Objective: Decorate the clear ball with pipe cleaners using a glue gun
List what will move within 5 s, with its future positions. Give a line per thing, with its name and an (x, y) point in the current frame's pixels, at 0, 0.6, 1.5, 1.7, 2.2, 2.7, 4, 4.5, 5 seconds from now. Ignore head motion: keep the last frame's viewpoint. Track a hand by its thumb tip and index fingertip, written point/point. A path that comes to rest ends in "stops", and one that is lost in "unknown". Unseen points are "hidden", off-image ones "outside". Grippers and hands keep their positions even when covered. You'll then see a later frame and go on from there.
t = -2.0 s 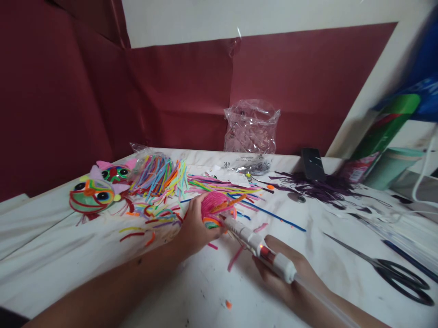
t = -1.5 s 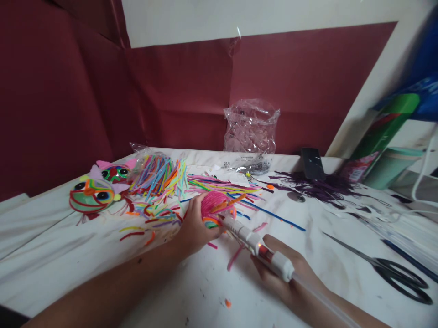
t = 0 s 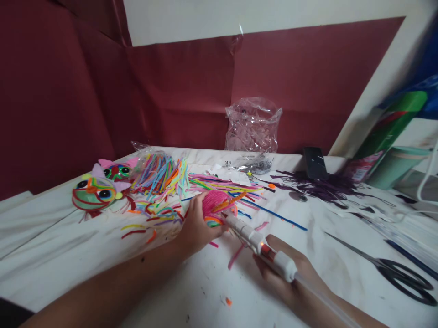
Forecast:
white hot glue gun: (260, 246) (259, 246) (261, 248) (257, 250) (259, 248) (269, 241) (269, 242) (271, 233) (263, 242)

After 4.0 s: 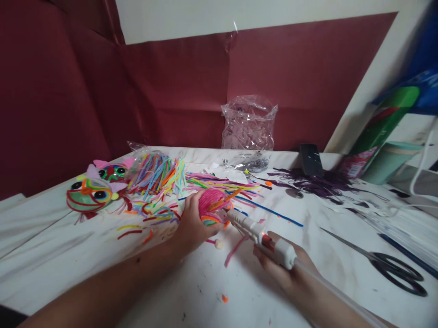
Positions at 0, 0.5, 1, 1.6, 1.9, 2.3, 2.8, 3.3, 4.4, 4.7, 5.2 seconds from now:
clear ball decorated with pink and orange pipe cleaners: (215, 208) (213, 207) (214, 207) (214, 207) (213, 206) (207, 201) (204, 198) (207, 204) (209, 207) stops
white hot glue gun: (264, 239) (267, 230) (259, 239) (258, 240) (264, 233) (302, 210) (303, 219) (305, 231) stops
long pink pipe cleaner: (240, 242) (240, 242) (240, 242) (240, 242) (240, 242) (240, 242) (240, 242) (243, 235) (250, 220) (253, 216) hidden
left hand: (218, 223)/(205, 191) (216, 222)/(203, 191) (219, 222)/(204, 190) (220, 222)/(204, 191) (218, 221)/(203, 191) (211, 208)/(195, 187) (208, 203)/(196, 187) (208, 212)/(198, 189) (216, 225)/(203, 192) stops
right hand: (258, 250)/(264, 261) (262, 245)/(262, 252) (256, 253)/(260, 260) (255, 252)/(261, 263) (261, 247)/(265, 256) (306, 220)/(306, 221) (290, 231)/(285, 235) (238, 225)/(235, 232) (217, 209)/(219, 220) (219, 211)/(218, 219) (214, 212)/(216, 219)

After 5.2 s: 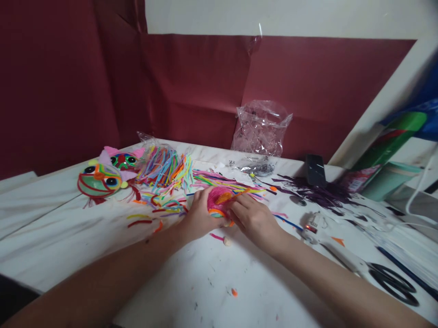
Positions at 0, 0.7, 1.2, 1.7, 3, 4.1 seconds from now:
left hand: (227, 222)/(216, 188) (225, 206)/(218, 189) (224, 206)/(218, 189) (225, 207)/(219, 190) (219, 194)/(210, 186) (218, 195)/(210, 188)
right hand: (230, 209)/(229, 216) (243, 208)/(242, 212) (238, 206)/(240, 212) (237, 208)/(239, 216) (284, 199)/(276, 200) (223, 180)/(217, 182)

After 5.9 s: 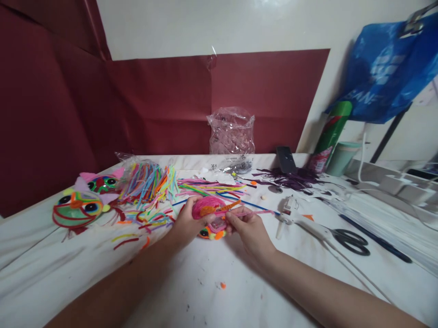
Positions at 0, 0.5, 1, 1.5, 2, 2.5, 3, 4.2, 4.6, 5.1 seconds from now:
long pink pipe cleaner: (251, 213) (236, 212) (228, 208) (234, 211) (232, 213) hidden hidden hidden hidden hidden
left hand: (214, 216)/(204, 200) (207, 211)/(200, 198) (205, 208)/(198, 199) (207, 213)/(203, 198) (208, 218)/(205, 196) (210, 222)/(206, 202) (212, 222)/(206, 202) (215, 225)/(208, 201) (208, 220)/(203, 197) (215, 223)/(203, 197)
right hand: (226, 211)/(231, 219) (233, 204)/(235, 215) (242, 205)/(236, 202) (233, 213)/(237, 226) (228, 211)/(244, 226) (229, 217)/(239, 223) (226, 219)/(238, 222) (223, 224)/(233, 229) (224, 226)/(232, 232) (229, 224)/(239, 233)

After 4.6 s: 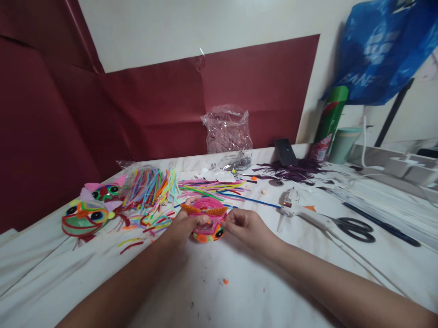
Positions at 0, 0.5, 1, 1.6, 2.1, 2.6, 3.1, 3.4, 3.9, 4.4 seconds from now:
long pink pipe cleaner: hidden hidden hidden hidden hidden hidden hidden hidden (234, 227) (241, 237)
left hand: (207, 219)/(202, 197) (213, 222)/(202, 197) (213, 220)/(203, 200) (215, 220)/(203, 199) (223, 227)/(205, 198) (220, 231)/(202, 198) (213, 218)/(204, 200) (208, 215)/(202, 199) (215, 218)/(202, 198) (212, 216)/(202, 196)
right hand: (222, 224)/(231, 229) (227, 222)/(237, 230) (229, 222)/(235, 227) (232, 220)/(238, 226) (236, 221)/(237, 224) (236, 219)/(237, 224) (234, 219)/(237, 223) (233, 219)/(234, 223) (232, 220)/(234, 223) (231, 223)/(234, 227)

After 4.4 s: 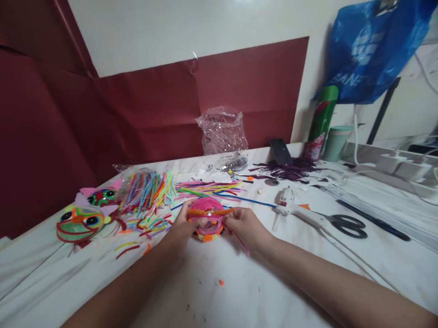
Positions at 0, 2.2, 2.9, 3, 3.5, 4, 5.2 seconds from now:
clear ball decorated with pink and orange pipe cleaners: (207, 219) (197, 213) (206, 225) (208, 226) stops
long pink pipe cleaner: (236, 238) hidden (223, 207) (224, 206) (224, 207) (226, 201) (234, 200)
black-handled scissors: (333, 220) (356, 207) (236, 224) (235, 223) (232, 226) (228, 222) (231, 223)
left hand: (207, 218)/(197, 198) (188, 213)/(193, 211) (196, 212)/(205, 213) (198, 215)/(206, 214) (200, 216)/(209, 215) (198, 214)/(206, 215) (202, 216)/(208, 213)
right hand: (226, 224)/(228, 228) (351, 210)/(341, 196) (245, 221)/(232, 212) (245, 221)/(233, 212) (247, 231)/(230, 219) (242, 228)/(228, 219) (245, 227)/(233, 222)

